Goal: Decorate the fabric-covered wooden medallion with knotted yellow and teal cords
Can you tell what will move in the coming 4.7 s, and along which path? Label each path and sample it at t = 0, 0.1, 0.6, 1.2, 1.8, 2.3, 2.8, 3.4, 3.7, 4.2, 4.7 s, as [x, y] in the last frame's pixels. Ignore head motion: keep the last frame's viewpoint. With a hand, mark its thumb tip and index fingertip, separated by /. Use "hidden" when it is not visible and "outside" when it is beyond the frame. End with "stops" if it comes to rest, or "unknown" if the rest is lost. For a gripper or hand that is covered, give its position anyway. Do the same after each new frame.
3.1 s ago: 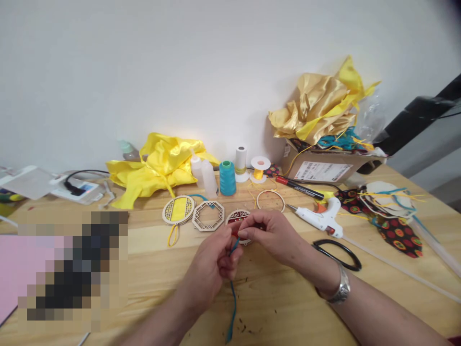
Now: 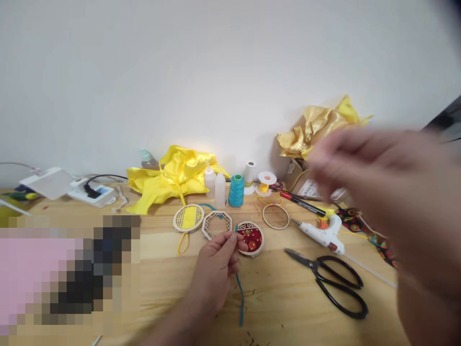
teal cord: [237, 277] [237, 279] [241, 280] [240, 280] [235, 277] [234, 278] [237, 279] [236, 282] [236, 285] stops
left hand: [241, 233]/[242, 239] [243, 233]/[243, 239] [245, 236]/[247, 242] [245, 235]/[249, 240] [241, 232]/[242, 237] [241, 232]/[242, 237] [246, 235]/[245, 240] [247, 236]/[247, 242] [251, 240]/[250, 245] [254, 244]/[255, 255] [254, 243]/[250, 258]
right hand: [284, 185]/[289, 196] [266, 214]/[269, 223] [250, 245]/[246, 249] [246, 258]/[242, 258] [250, 266]/[245, 267] [256, 273]/[246, 276] [253, 241]/[249, 239] [250, 245]/[249, 253] [252, 243]/[251, 251] [253, 238]/[254, 247] [249, 245]/[244, 244]

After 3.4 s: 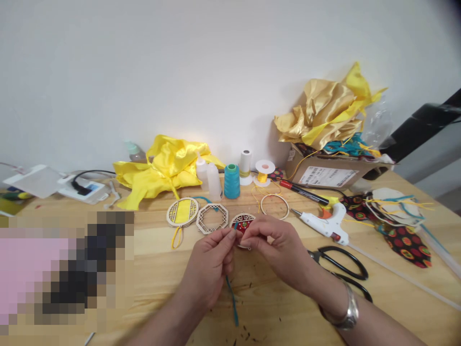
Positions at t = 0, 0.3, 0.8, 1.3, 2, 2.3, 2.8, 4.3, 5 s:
teal cord: [228, 279] [228, 282] [230, 285] [231, 283] [252, 234] [259, 214] [252, 242] [236, 260] [226, 288]
left hand: [240, 230]/[242, 236] [244, 234]/[245, 239] [247, 238]/[250, 250] [248, 237]/[244, 253] [248, 240]/[254, 244] [232, 228]/[233, 220] [249, 240]/[265, 258] [244, 238]/[243, 242] [249, 245]/[251, 255]
right hand: [244, 240]/[242, 248] [246, 237]/[245, 246] [247, 231]/[248, 241] [242, 240]/[237, 239] [274, 208]/[275, 221] [299, 191]/[303, 202] [258, 224]/[258, 233] [239, 345]/outside [245, 249]/[233, 241]

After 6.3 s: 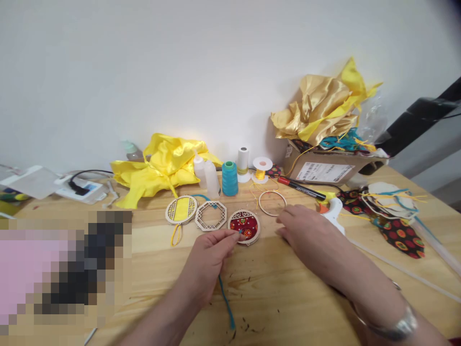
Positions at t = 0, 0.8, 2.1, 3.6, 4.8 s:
black scissors: hidden [304, 254] [270, 248] [267, 245] [310, 262]
left hand: [242, 232]/[245, 239] [243, 232]/[243, 238] [241, 230]/[243, 237] [238, 229]/[240, 232] [215, 215]/[241, 230]
right hand: [283, 228]/[282, 231] [322, 277]/[314, 270] [265, 265]/[287, 269] [264, 264]/[274, 271] [259, 236]/[250, 225]

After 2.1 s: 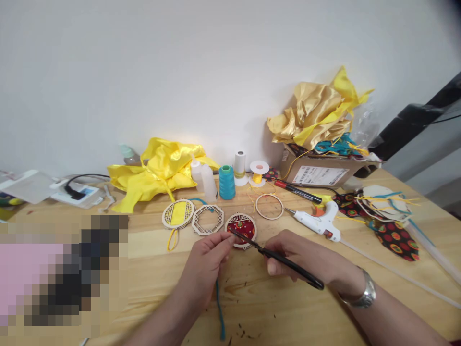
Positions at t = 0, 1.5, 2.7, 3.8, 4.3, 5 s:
teal cord: [218, 287] [217, 285] [222, 283] [229, 288] [217, 266] [216, 267]
black scissors: [265, 252] [263, 249] [304, 266] stops
left hand: [238, 234]/[240, 240] [235, 233]/[237, 236] [212, 218]/[237, 234] [245, 239]/[248, 248] [220, 222]/[222, 227] [219, 222]/[222, 228]
right hand: [260, 269]/[283, 273] [260, 268]/[271, 275] [255, 240]/[247, 229] [241, 235]/[243, 241] [245, 226]/[245, 232] [237, 241]/[236, 239]

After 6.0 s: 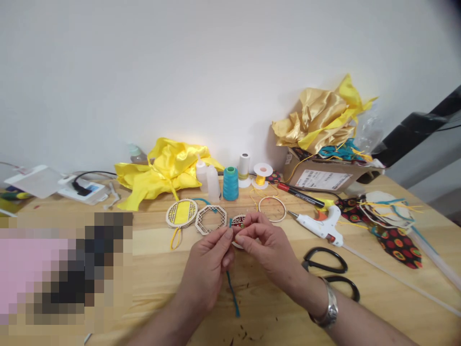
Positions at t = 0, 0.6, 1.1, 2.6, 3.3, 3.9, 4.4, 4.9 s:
teal cord: [228, 274] [228, 274] [225, 275] [248, 236] [239, 249] [237, 279] [238, 234] hidden
left hand: [236, 228]/[243, 230] [238, 229]/[244, 230] [239, 231]/[244, 232] [251, 245]/[262, 262] [244, 240]/[247, 245] [238, 235]/[239, 238] [234, 244]/[243, 246] [235, 242]/[242, 248]
right hand: [239, 237]/[237, 244] [238, 238]/[236, 245] [241, 231]/[238, 229] [256, 219]/[260, 229] [248, 286]/[245, 294] [249, 341]/[252, 345] [202, 311]/[193, 299] outside

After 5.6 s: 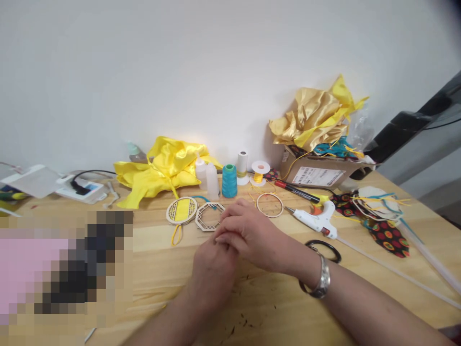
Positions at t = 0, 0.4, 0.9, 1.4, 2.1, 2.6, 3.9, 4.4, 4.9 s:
teal cord: hidden [236, 231] [218, 259] [218, 262] [221, 270] [223, 270] [218, 259] [226, 269] [224, 279]
black scissors: [305, 256] [305, 256] [305, 256] [305, 256] [301, 261] [297, 249] [291, 258] [296, 273] [296, 273]
left hand: [226, 250]/[237, 249] [234, 234]/[242, 242] [230, 222]/[230, 240] [231, 223]/[235, 233] [236, 227]/[240, 232] [233, 225]/[241, 231] [226, 217]/[229, 224] [225, 217]/[245, 236] [227, 219]/[245, 242]
right hand: [221, 234]/[216, 242] [245, 189]/[244, 192] [248, 153]/[230, 169] [278, 66]/[247, 101] [325, 268]/[303, 253] [315, 264]/[306, 262] [316, 269]/[301, 257] [249, 230]/[236, 227] [247, 241]/[235, 243]

